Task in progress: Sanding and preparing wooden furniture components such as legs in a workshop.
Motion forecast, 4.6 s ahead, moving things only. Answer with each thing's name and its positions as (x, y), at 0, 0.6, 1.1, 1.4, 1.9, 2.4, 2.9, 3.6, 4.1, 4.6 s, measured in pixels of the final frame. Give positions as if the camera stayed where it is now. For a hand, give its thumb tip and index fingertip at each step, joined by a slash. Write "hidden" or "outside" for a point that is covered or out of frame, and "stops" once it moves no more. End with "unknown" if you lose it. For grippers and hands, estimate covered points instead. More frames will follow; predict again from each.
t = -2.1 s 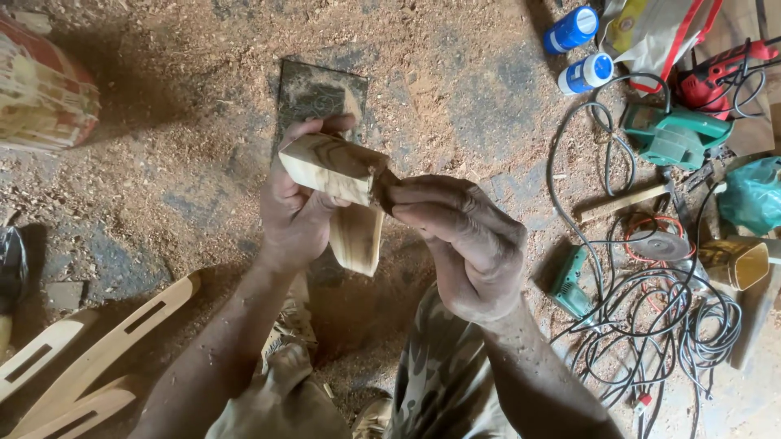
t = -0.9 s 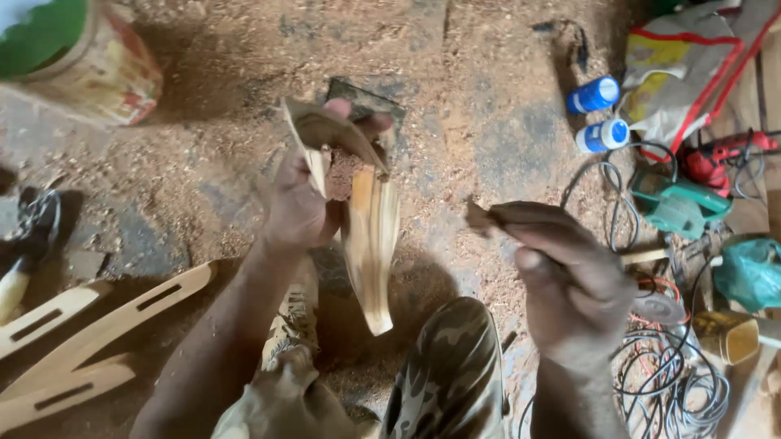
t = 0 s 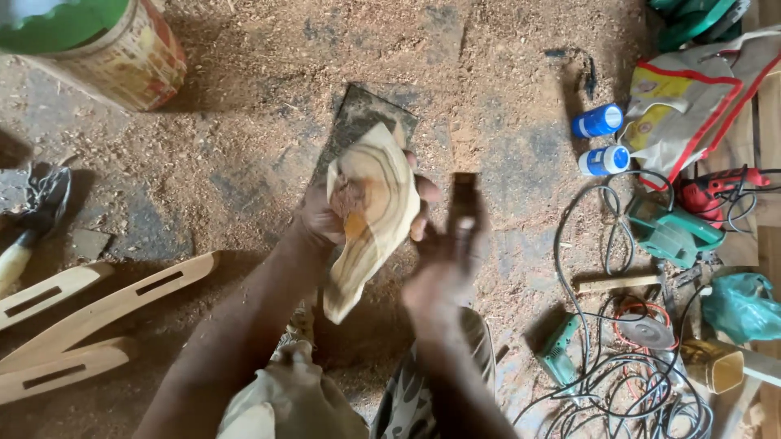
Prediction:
curved wooden furniture leg: (372, 213) (474, 197) (256, 277) (411, 196) (446, 252) (503, 283) (495, 286) (503, 294) stops
small flat metal scraper: (464, 201) (421, 184) (460, 263) (477, 334) (499, 358) (520, 381) (481, 326) (436, 295) stops
left hand: (325, 183)/(405, 159) (460, 261)/(463, 176) (324, 267)/(339, 223) (410, 231)/(415, 166) (439, 223)/(421, 222) (463, 250)/(462, 247) (468, 285)/(490, 275) (479, 300)/(500, 283) stops
right hand: (476, 213)/(466, 187) (447, 216)/(471, 192) (461, 275)/(465, 263) (479, 344)/(477, 323) (497, 373)/(499, 360) (518, 394)/(528, 382) (495, 336)/(483, 317) (424, 293)/(441, 293) (423, 299)/(434, 293) (422, 292)/(436, 286)

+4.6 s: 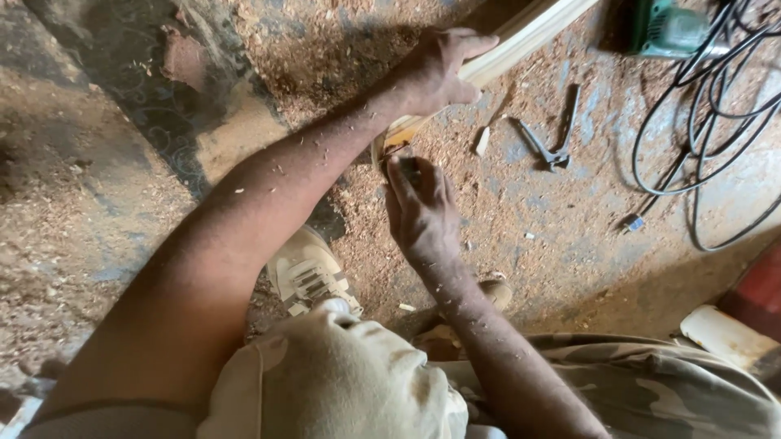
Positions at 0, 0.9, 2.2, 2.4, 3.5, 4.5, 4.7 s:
curved wooden furniture leg: (494, 59) (491, 60) (454, 35) outside (241, 248) (247, 312) (215, 315)
small flat metal scraper: (403, 163) (411, 167) (523, 201) (524, 200) (595, 102) (727, 48) (643, 60)
left hand: (478, 98)/(489, 39) (473, 101)/(487, 40) (466, 55)/outside (422, 26)/outside (382, 179)/(236, 113) (379, 239)/(249, 178) (336, 246)/(176, 179)
right hand: (384, 187)/(394, 161) (399, 189)/(399, 167) (539, 213)/(526, 188) (533, 217)/(535, 188) (577, 158)/(607, 106) (644, 140)/(740, 76) (557, 145)/(640, 81)

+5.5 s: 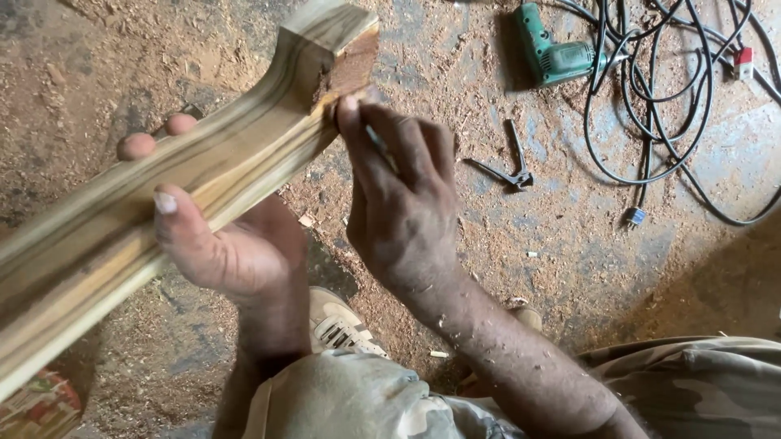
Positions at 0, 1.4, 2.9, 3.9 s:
curved wooden furniture leg: (183, 189) (174, 137) (246, 110) (346, 144)
small flat metal scraper: (364, 112) (532, 141) (507, 142) (477, 150)
left hand: (175, 200)/(145, 159) (101, 135)/(151, 90) (248, 143)/(277, 81) (333, 140)/(341, 131)
right hand: (364, 145)/(352, 99) (587, 164)/(555, 122) (504, 166)/(498, 149) (454, 183)/(459, 158)

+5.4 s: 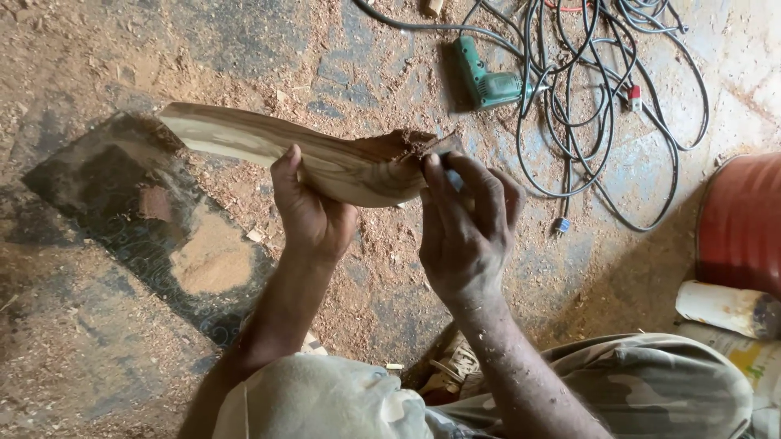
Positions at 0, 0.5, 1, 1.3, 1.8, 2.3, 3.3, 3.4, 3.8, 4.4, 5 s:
curved wooden furniture leg: (305, 151) (304, 148) (307, 146) (308, 145) (250, 130) (237, 155) (210, 199) (209, 198) (245, 163) (240, 151) (240, 158)
small flat metal scraper: (444, 156) (429, 155) (421, 168) (456, 155) (480, 190) (364, 241) (376, 267) (361, 264) (327, 261) (318, 259) (369, 292)
left hand: (292, 151)/(303, 141) (290, 150)/(302, 142) (295, 146)/(307, 140) (296, 151)/(309, 143) (265, 162)/(270, 128) (233, 215)/(246, 76) (95, 196)/(229, 118) (118, 190)/(223, 113) (244, 152)/(260, 99) (241, 162)/(205, 51) (216, 208)/(284, 99)
right hand: (427, 185)/(432, 158) (407, 185)/(419, 157) (403, 203)/(411, 175) (438, 187)/(446, 159) (476, 198)/(469, 180) (415, 244)/(390, 242) (433, 263)/(403, 265) (422, 262)/(390, 257) (373, 283)/(344, 262) (346, 288)/(319, 274) (377, 259)/(371, 277)

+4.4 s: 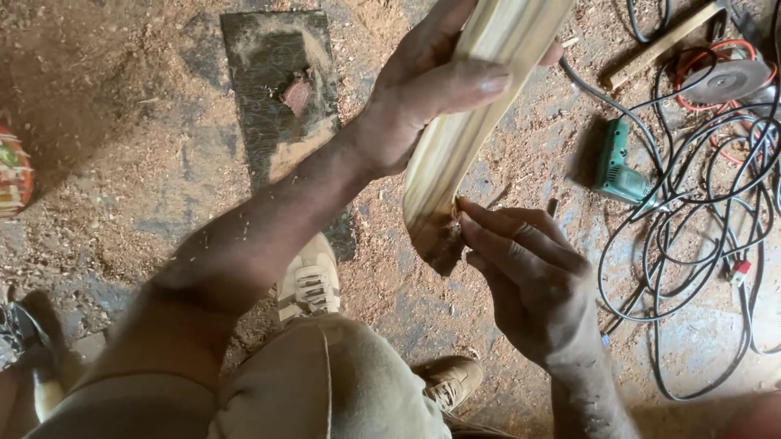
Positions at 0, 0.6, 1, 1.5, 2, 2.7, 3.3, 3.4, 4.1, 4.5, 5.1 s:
curved wooden furniture leg: (486, 79) (490, 83) (495, 81) (482, 103) (447, 23) (408, 98) (391, 101) (389, 102) (380, 102) (388, 81) (398, 94)
small flat metal scraper: (464, 210) (479, 266) (489, 240) (461, 222) (663, 202) (642, 138) (641, 148) (657, 137) (555, 142) (571, 129) (487, 229)
left hand: (493, 86)/outside (449, 110)/(554, 59) (462, 123)/(566, 55) (497, 95)/(540, 43) (489, 110)/(504, 13) (486, 133)/(485, 47) (480, 132)/(476, 50) (481, 131)/(473, 54) (458, 111)/(451, 36) (449, 100)/(438, 39) (441, 29)/(427, 27)
right hand: (466, 249)/(460, 222) (507, 243)/(490, 255) (507, 230)/(492, 223) (484, 246)/(465, 235) (655, 217)/(680, 194) (601, 173)/(636, 136) (597, 181)/(629, 146) (612, 171)/(650, 136) (544, 179)/(556, 141) (562, 174)/(568, 133) (478, 284)/(477, 249)

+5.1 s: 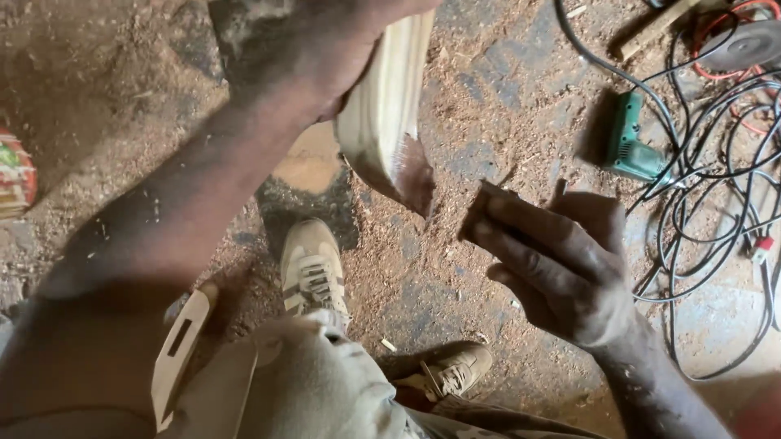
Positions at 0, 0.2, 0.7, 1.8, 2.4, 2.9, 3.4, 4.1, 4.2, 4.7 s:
curved wooden furniture leg: (390, 73) (405, 84) (389, 73) (379, 5) outside outside (325, 76) (313, 83) (307, 60) (308, 5)
small flat metal scraper: (488, 213) (450, 195) (490, 207) (463, 150) (516, 163) (550, 167) (559, 140) (499, 183) (462, 212) (523, 175)
left hand: outside (448, 16)/(436, 13) outside/(430, 11) outside outside outside (345, 85)/outside (335, 79)/outside (317, 48)/outside outside
right hand: (480, 271)/(477, 234) (454, 258)/(449, 220) (485, 253)/(482, 227) (462, 195)/(463, 161) (531, 186)/(537, 151) (559, 192)/(568, 173) (542, 185)/(569, 145) (479, 246)/(510, 182) (492, 259)/(506, 207) (538, 212)/(552, 199)

